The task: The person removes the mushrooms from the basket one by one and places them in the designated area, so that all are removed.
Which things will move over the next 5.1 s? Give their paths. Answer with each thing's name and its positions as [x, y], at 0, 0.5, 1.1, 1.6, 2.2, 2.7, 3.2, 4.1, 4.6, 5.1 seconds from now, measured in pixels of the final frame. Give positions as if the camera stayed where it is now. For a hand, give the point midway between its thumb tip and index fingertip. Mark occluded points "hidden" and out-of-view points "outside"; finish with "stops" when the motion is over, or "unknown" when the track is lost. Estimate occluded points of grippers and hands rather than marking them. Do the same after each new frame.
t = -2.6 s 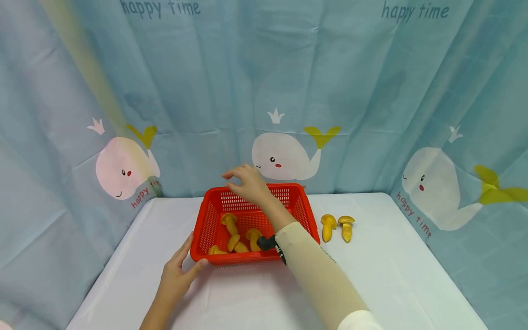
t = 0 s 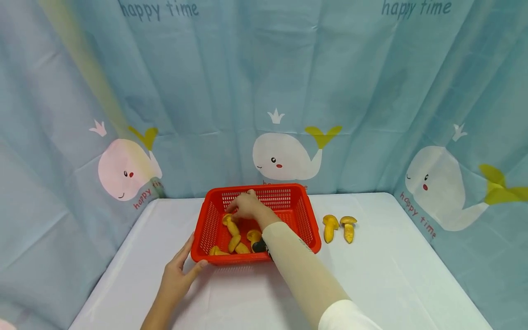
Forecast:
yellow mushroom: [231, 225] [231, 226] [231, 219] [221, 214] [223, 208] [240, 222] [259, 240] [305, 238] [326, 238] [341, 233]
right hand: [222, 216] [222, 217] [221, 211] [211, 204] [214, 197] [231, 210] [250, 229] [300, 229] [323, 229] [339, 224]

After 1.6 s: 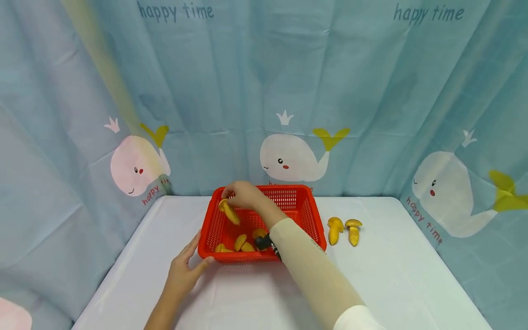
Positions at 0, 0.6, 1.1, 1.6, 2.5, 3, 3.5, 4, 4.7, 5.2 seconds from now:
yellow mushroom: [229, 212] [231, 207] [248, 220] [266, 238] [312, 238] [333, 239] [348, 235] [373, 226] [380, 228] [379, 230]
right hand: [218, 202] [223, 196] [239, 209] [258, 228] [307, 229] [330, 230] [346, 225] [373, 215] [381, 218] [378, 220]

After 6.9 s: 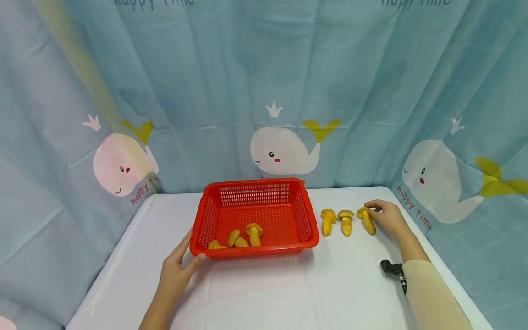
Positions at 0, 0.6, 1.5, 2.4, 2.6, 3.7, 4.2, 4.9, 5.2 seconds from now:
right hand: [364, 209] [364, 208] [353, 210] [321, 210] [313, 209] [261, 206] [244, 204] [239, 218] [240, 221]

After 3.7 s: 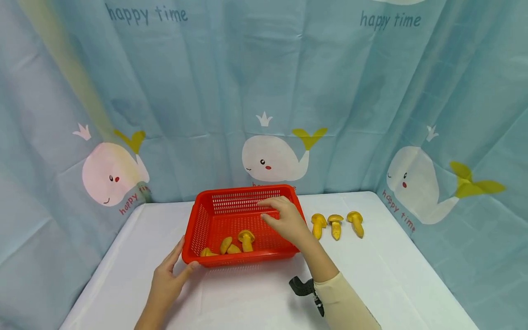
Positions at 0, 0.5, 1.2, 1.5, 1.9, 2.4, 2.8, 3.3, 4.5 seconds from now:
right hand: [253, 212] [237, 210] [232, 224] [233, 228] [235, 229] [237, 232] [239, 234] [239, 235] [241, 221]

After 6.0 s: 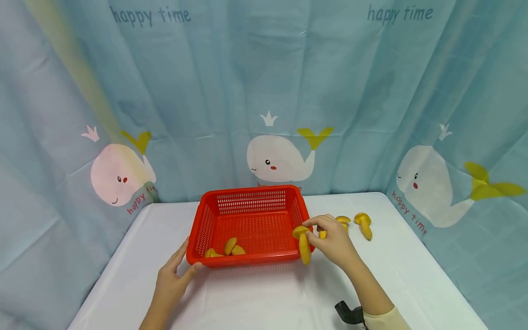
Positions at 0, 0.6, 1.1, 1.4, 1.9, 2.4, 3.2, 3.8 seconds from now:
yellow mushroom: [304, 244] [311, 242] [318, 239] [320, 237] [321, 236] [326, 239] [329, 245] [330, 251]
right hand: [301, 231] [307, 229] [315, 226] [317, 226] [319, 226] [322, 228] [325, 235] [326, 240]

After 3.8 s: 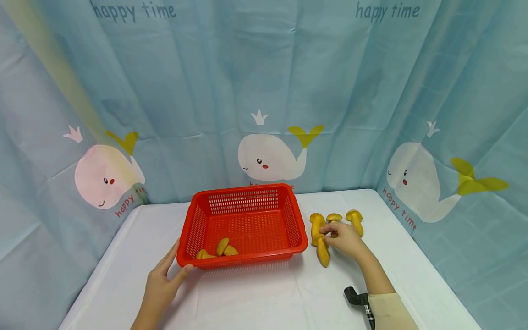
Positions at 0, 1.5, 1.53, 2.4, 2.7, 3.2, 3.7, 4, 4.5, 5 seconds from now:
right hand: [318, 238] [319, 233] [319, 233] [307, 228] [307, 224] [281, 218] [252, 217] [236, 217] [219, 225] [207, 227]

